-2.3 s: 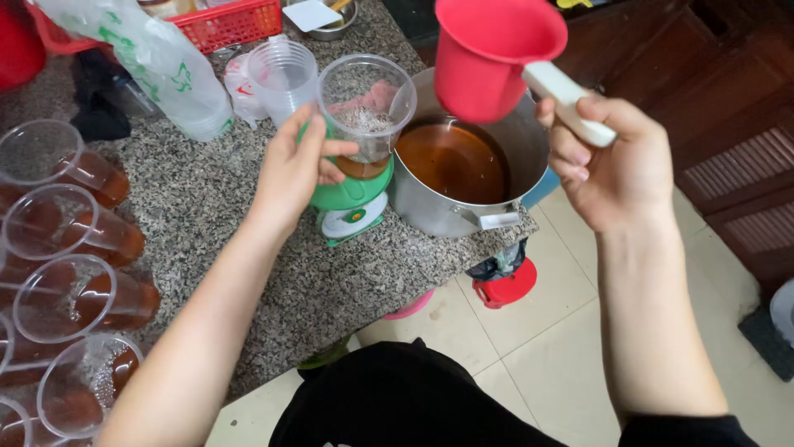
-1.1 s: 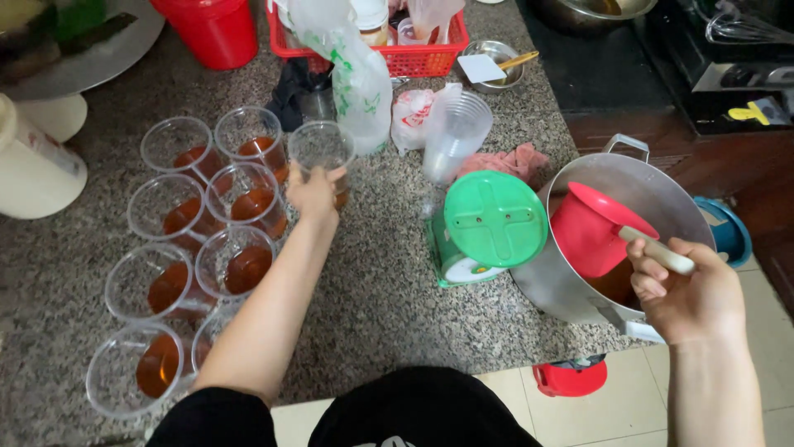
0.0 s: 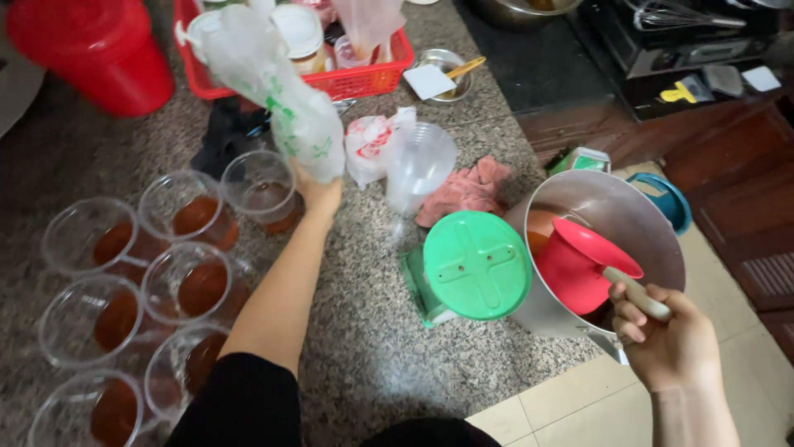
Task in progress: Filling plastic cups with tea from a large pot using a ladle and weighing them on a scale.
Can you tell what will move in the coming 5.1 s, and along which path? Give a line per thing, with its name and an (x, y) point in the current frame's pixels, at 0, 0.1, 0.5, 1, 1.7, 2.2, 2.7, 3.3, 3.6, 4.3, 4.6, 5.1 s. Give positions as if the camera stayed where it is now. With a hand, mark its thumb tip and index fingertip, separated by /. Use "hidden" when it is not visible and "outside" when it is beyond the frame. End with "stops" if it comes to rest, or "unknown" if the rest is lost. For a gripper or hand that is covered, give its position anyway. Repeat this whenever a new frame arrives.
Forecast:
red ladle with white handle: (586, 264) (593, 266) (593, 260) (580, 263) (580, 266) (617, 261) (630, 256) (633, 274) (615, 287) (588, 299) (557, 297) (558, 261)
clear plastic cup: hidden hidden hidden (415, 159) (423, 149) (450, 150) (485, 233) (469, 250) (475, 254) stops
cups in green-printed plastic sleeve: (285, 102) (298, 92) (317, 81) (323, 106) stops
left hand: (339, 178)/(303, 159) (339, 168)/(303, 147) (347, 156)/(330, 140) (386, 148)/(381, 146) (400, 128)/(393, 135) (400, 127)/(401, 135) (430, 212)/(428, 220) (423, 234)/(426, 235) (440, 233)/(430, 236) (437, 233)/(427, 241) (439, 234)/(429, 241) (444, 229)/(434, 235)
right hand: (652, 293)/(618, 274) (663, 298)/(630, 280) (658, 302)/(641, 291) (636, 297)/(604, 279) (631, 302)/(608, 290) (684, 304)/(655, 278) (730, 296)/(707, 271) (716, 308)/(704, 283) (663, 318)/(656, 292) (609, 323)/(605, 305) (588, 311)/(576, 302) (665, 317)/(646, 293)

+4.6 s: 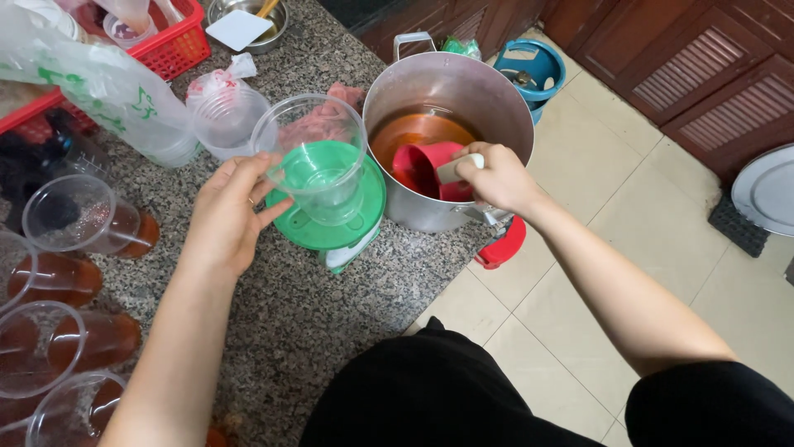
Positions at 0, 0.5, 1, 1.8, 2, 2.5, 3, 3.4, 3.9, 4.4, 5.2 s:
red ladle with white handle: (432, 171) (422, 138) (471, 35) (431, 23) (427, 24) (422, 27) (422, 30) (421, 36) (419, 37) (413, 44) (402, 57)
clear plastic cup: (314, 158) (314, 154) (337, 136) (350, 128) stops
left hand: (265, 154)/(263, 166) (268, 147)/(266, 159) (292, 131)/(291, 148) (309, 122)/(318, 123) (307, 124)/(317, 123) (305, 124)/(319, 127) (293, 122)/(307, 121) (284, 121)/(300, 145) (283, 121)/(297, 146) (286, 124)/(302, 142) (286, 135)/(301, 138)
right hand: (459, 171)/(452, 169) (520, 145)/(506, 133) (617, 95)/(597, 59) (599, 104)/(597, 49) (598, 100)/(595, 45) (591, 101)/(588, 49) (587, 107)/(587, 56) (584, 108)/(583, 58) (577, 109)/(579, 60) (565, 114)/(567, 67) (551, 122)/(552, 80)

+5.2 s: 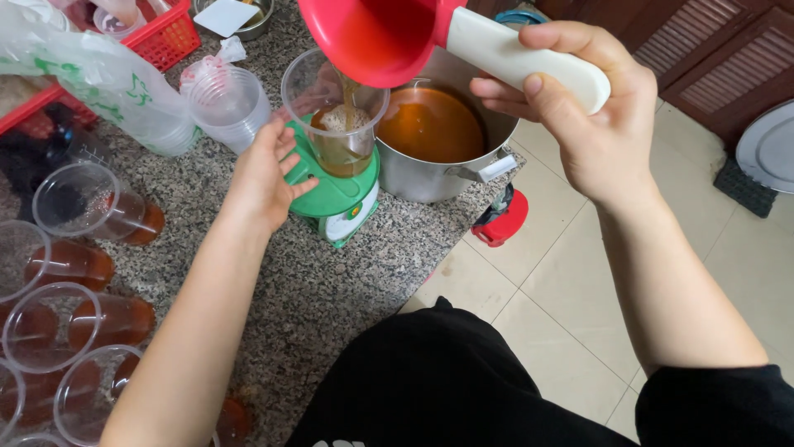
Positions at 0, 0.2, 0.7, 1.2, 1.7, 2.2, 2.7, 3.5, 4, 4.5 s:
red ladle with white handle: (378, 27) (378, 30) (371, 32) (370, 32) (375, 26) (450, 25) (426, 111) (427, 133) (432, 125) (459, 110)
clear plastic cup: (337, 110) (337, 110) (337, 110) (337, 110) (337, 110) (326, 109) (164, 112) (128, 248) stops
left hand: (278, 123)/(295, 126) (279, 123)/(293, 124) (275, 126)/(290, 129) (271, 130)/(285, 132) (272, 129)/(283, 131) (298, 120)/(283, 93) (134, 143)/(90, 103) (147, 261)/(115, 279) (242, 131)/(245, 120) (260, 124)/(258, 130)
right hand: (532, 83)/(531, 39) (530, 86)/(528, 41) (518, 89)/(518, 48) (514, 89)/(513, 44) (534, 69)/(533, 26) (577, 59)/(569, 31) (488, 94)/(487, 89) (471, 92)/(485, 100) (480, 92)/(473, 91) (502, 97)/(511, 94)

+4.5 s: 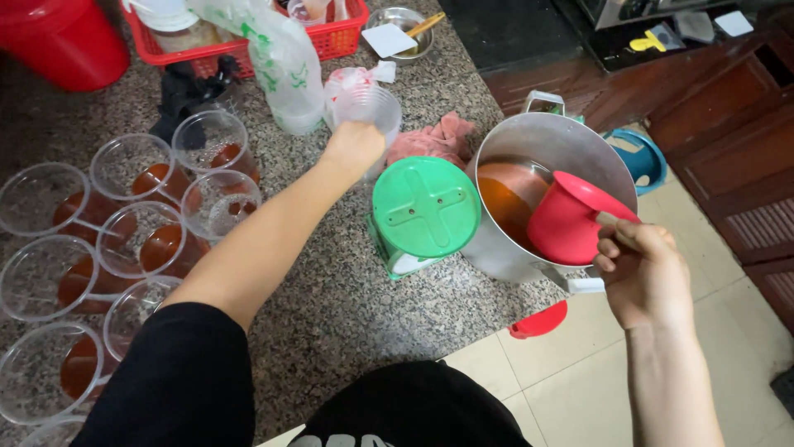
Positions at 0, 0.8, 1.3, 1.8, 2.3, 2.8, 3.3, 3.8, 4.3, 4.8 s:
red ladle with white handle: (578, 220) (572, 209) (572, 211) (582, 205) (615, 140) (598, 154) (604, 153) (605, 150) (585, 208) (593, 189)
clear plastic cup: (366, 120) (434, 67) (466, 163) (477, 156) stops
large aluminium pot: (550, 201) (550, 201) (550, 201) (550, 201) (546, 178) (543, 174) (576, 172) (615, 176) (595, 175) (560, 173)
left hand: (374, 142)/(369, 145) (414, 79)/(419, 70) (442, 183)/(454, 184) (448, 222)/(453, 207) (544, 227)/(484, 246) (519, 242)/(466, 229) (548, 251)/(479, 234) (569, 255)/(501, 221) (554, 252)/(489, 223) (526, 239)/(477, 211)
right hand: (629, 228)/(639, 230) (631, 215)/(607, 223) (628, 219)/(628, 231) (636, 240)/(628, 224) (697, 203)/(676, 177) (688, 194)/(666, 166) (672, 194)/(651, 164) (676, 205)/(648, 188) (649, 236)/(635, 235) (646, 248)/(637, 246)

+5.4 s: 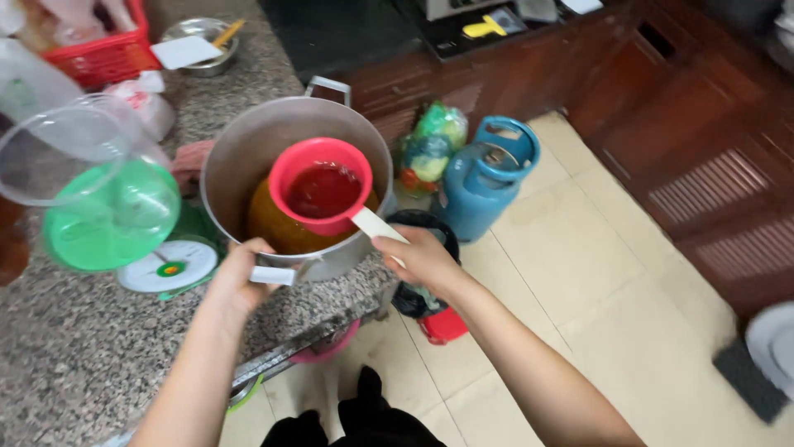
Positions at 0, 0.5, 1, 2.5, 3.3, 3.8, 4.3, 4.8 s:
red ladle with white handle: (321, 185) (323, 185) (311, 184) (220, 153) (31, 147) (40, 144) (43, 140) (34, 137)
clear plastic cup: (81, 168) hidden hidden (76, 196) (108, 192) (111, 188) (114, 188) (88, 199)
large aluminium pot: (298, 186) (285, 184) (276, 185) (274, 208) stops
left hand: (273, 250)/(258, 235) (247, 242)/(217, 194) (236, 243)/(210, 203) (96, 244)/(70, 199) (126, 233)/(111, 192) (128, 235)/(118, 197) (124, 235)/(117, 200) (84, 225)/(101, 202)
right hand: (376, 240)/(378, 243) (370, 243)/(362, 232) (369, 242)/(361, 236) (283, 228)/(284, 205) (131, 242)/(119, 230) (135, 246)/(126, 225) (135, 243)/(128, 215) (123, 240)/(120, 195)

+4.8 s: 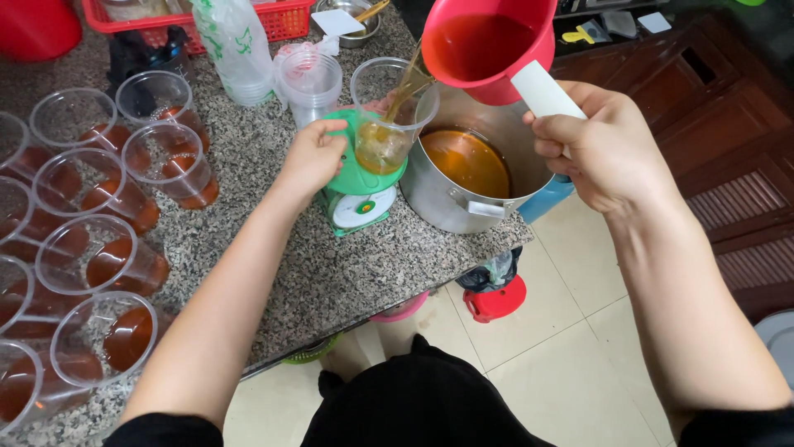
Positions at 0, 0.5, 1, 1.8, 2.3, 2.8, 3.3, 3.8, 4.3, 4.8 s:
red ladle with white handle: (488, 37) (486, 38) (482, 48) (480, 51) (477, 52) (472, 54) (470, 55) (468, 56) (511, 64) (500, 147)
clear plastic cup: (391, 112) (391, 112) (391, 112) (391, 112) (391, 112) (391, 112) (391, 112) (391, 112) (382, 120) (334, 94)
left hand: (340, 144)/(346, 128) (329, 111)/(343, 120) (336, 109)/(343, 115) (344, 107)/(337, 99) (337, 101)/(341, 99) (335, 102)/(341, 100) (335, 103)/(344, 103) (336, 102)/(343, 102) (349, 95)/(358, 100) (299, 107)/(286, 65)
right hand: (544, 132)/(529, 97) (540, 132)/(525, 91) (535, 132)/(523, 90) (535, 134)/(521, 89) (533, 131)/(520, 87) (531, 128)/(517, 85) (526, 129)/(514, 85) (525, 126)/(513, 87) (576, 123)/(558, 119) (547, 189)/(536, 183)

